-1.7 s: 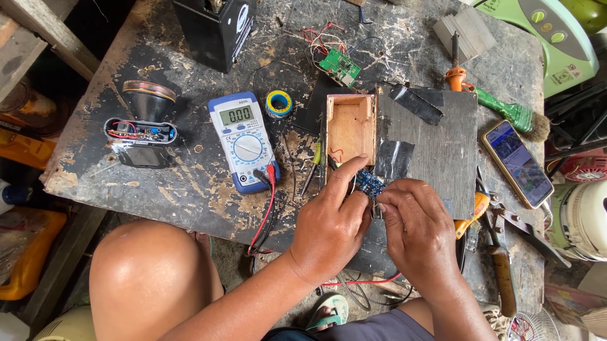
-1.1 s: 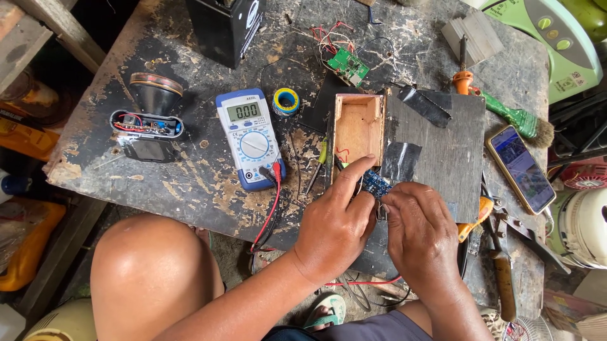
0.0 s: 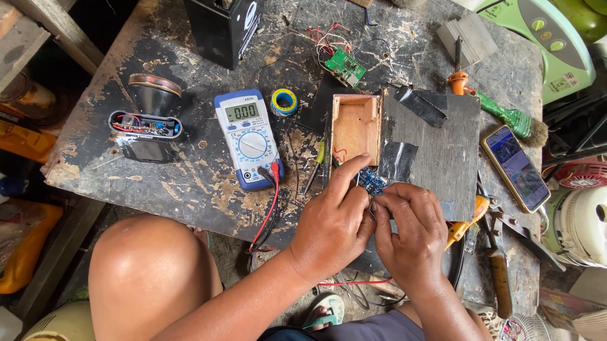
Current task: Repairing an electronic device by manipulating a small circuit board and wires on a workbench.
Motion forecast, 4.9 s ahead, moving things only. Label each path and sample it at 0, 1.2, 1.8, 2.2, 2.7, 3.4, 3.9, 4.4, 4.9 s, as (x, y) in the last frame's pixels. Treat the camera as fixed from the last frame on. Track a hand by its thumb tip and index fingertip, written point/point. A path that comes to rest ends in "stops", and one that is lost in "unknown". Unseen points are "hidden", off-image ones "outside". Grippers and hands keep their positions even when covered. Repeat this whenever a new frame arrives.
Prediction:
small blue circuit board: (373, 182) (383, 189) (378, 187) (379, 187) (378, 186) (377, 188) (383, 183) stops
red multimeter test lead: (383, 281) (394, 276) (377, 278) (378, 277) (385, 279) (390, 276) (400, 278) stops
left hand: (363, 206)/(359, 209) (359, 208)/(358, 212) (364, 198)/(360, 206) (365, 196)/(361, 204) (364, 199)/(362, 203) (365, 202)/(362, 209) (372, 194)/(369, 197) (377, 194)/(376, 193) (378, 196)/(378, 195)
right hand: (380, 200)/(378, 197) (408, 202)/(410, 210) (381, 205)/(383, 210) (382, 204)/(385, 210) (391, 204)/(388, 203) (407, 197)/(405, 202) (402, 200)/(401, 205) (398, 201)/(394, 200) (399, 200)/(395, 199)

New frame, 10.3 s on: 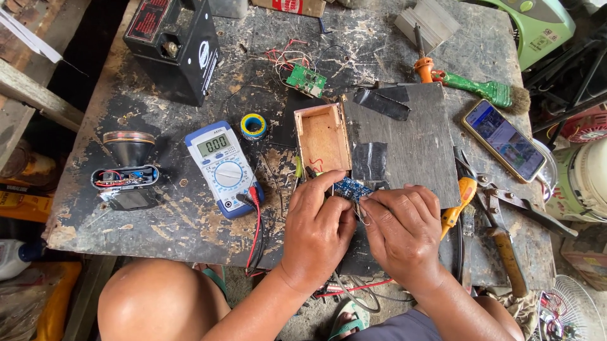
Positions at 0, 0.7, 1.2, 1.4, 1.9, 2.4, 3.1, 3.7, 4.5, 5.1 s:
red multimeter test lead: (382, 283) (383, 283) (386, 283) (386, 281) (383, 278) (389, 277) stops
right hand: (369, 209)/(363, 203) (366, 203)/(357, 203) (362, 203)/(355, 204) (363, 202)/(358, 202) (366, 205)/(361, 205) (363, 203)/(351, 185) stops

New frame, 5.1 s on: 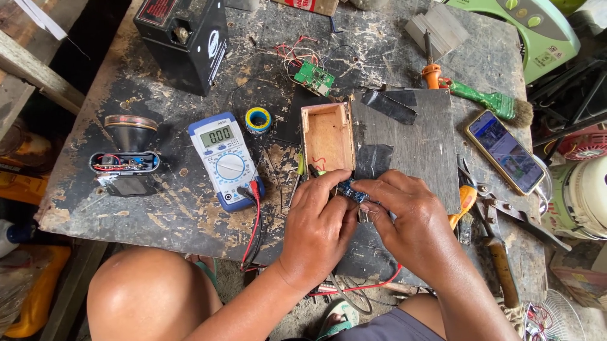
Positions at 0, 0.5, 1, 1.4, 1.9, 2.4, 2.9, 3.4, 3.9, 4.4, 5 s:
left hand: (352, 205)/(346, 209) (353, 205)/(348, 207) (353, 204)/(347, 209) (353, 203)/(347, 207) (355, 202)/(346, 210) (353, 202)/(348, 208) (352, 202)/(349, 206) (347, 202)/(347, 201) (333, 204)/(343, 199) (329, 207)/(340, 199) (332, 202)/(342, 198)

